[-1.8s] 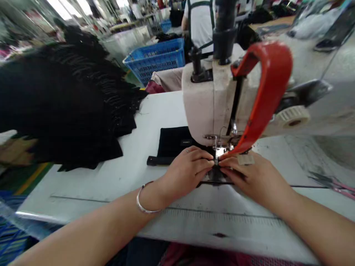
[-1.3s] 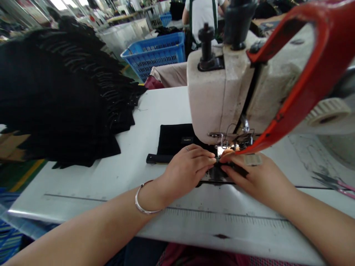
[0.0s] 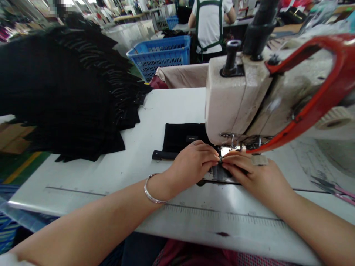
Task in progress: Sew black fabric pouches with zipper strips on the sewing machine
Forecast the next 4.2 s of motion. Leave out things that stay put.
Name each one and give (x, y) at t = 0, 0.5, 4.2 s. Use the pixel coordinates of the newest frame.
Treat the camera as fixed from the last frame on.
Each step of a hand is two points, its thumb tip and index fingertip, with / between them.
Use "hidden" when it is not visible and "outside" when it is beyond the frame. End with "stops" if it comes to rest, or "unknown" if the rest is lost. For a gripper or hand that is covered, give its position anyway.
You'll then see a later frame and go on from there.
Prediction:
black fabric pouch with zipper: (186, 140) (186, 136) (133, 255)
left hand: (218, 161)/(222, 163) (217, 154)/(220, 156) outside
right hand: (227, 165)/(223, 163) (230, 159)/(224, 156) outside/(166, 231)

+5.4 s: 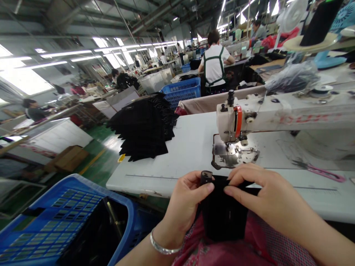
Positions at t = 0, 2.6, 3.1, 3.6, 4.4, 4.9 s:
black fabric pouch with zipper: (223, 207) (206, 170) (205, 169) (210, 161) (207, 156) (210, 157)
left hand: (217, 186)/(211, 179) (219, 154)/(224, 153) (218, 147)/(221, 144) (227, 145)/(228, 142) (221, 167)/(229, 153) (218, 155)/(229, 152)
right hand: (230, 187)/(236, 192) (252, 166)/(235, 162) (230, 163)/(218, 157) (234, 164)/(224, 156) (239, 163)/(232, 163) (236, 158)/(229, 152)

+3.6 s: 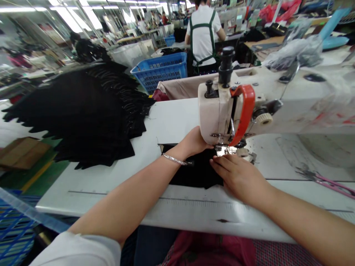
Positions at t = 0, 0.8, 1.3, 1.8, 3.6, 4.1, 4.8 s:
black fabric pouch with zipper: (191, 168) (187, 164) (191, 164) (191, 163) (188, 161) stops
left hand: (215, 145)/(216, 140) (206, 178)/(217, 158) (203, 162)/(217, 159) (201, 168)/(216, 161) (201, 175)/(222, 159) (203, 173)/(221, 159) (206, 173)/(220, 161)
right hand: (223, 173)/(210, 162) (230, 174)/(221, 173) (226, 164)/(217, 155) (227, 162)/(219, 154) unknown

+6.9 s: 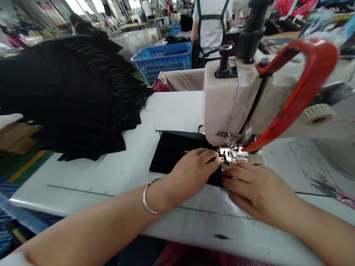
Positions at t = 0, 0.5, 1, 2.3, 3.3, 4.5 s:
black fabric pouch with zipper: (185, 154) (186, 154) (187, 153) (187, 150) (188, 132) (183, 183)
left hand: (211, 168)/(221, 163) (216, 176)/(222, 175) (215, 177)/(224, 176) (217, 176)/(222, 176) (213, 154)/(217, 156) (207, 162)/(215, 157)
right hand: (231, 188)/(222, 186) (230, 192)/(220, 188) (232, 195)/(222, 191) (236, 188)/(224, 183) (230, 173)/(219, 162) (230, 175)/(219, 165)

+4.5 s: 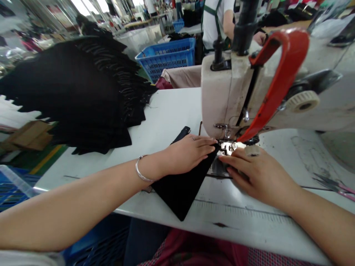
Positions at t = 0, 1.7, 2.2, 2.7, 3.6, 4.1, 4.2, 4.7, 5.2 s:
black fabric pouch with zipper: (184, 176) (191, 191) (199, 193) (209, 198) (207, 199) (201, 189) (201, 187) (200, 177) (200, 177)
left hand: (208, 157)/(215, 151) (209, 147)/(207, 145) (209, 147)/(211, 139) (202, 157)/(217, 155) (206, 163)/(221, 156) (207, 156)/(220, 151) (207, 153)/(218, 148) (224, 230)/(227, 223) (215, 222)/(227, 221)
right hand: (230, 169)/(220, 159) (228, 172)/(207, 157) (236, 183)/(217, 161) (234, 170)/(222, 165) (236, 171)/(224, 165) (232, 173)/(219, 161) (232, 172)/(218, 159) (246, 213)/(234, 212) (229, 233)/(222, 229)

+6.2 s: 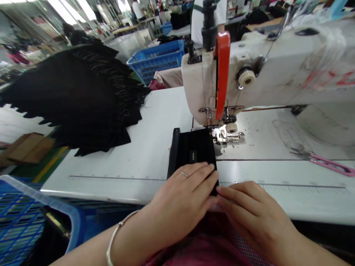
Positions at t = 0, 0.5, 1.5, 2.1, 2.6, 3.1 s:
black fabric pouch with zipper: (193, 157) (191, 150) (189, 127) (186, 117) (184, 116) (192, 171)
left hand: (217, 200)/(220, 179) (213, 189)/(216, 173) (205, 153)/(211, 152) (204, 136)/(209, 138) (203, 136)/(206, 134) (203, 148)/(210, 143)
right hand: (228, 211)/(216, 204) (223, 198)/(211, 189) (217, 158)/(209, 151) (218, 153)/(212, 144) (218, 151)/(213, 146) (231, 155)/(213, 152)

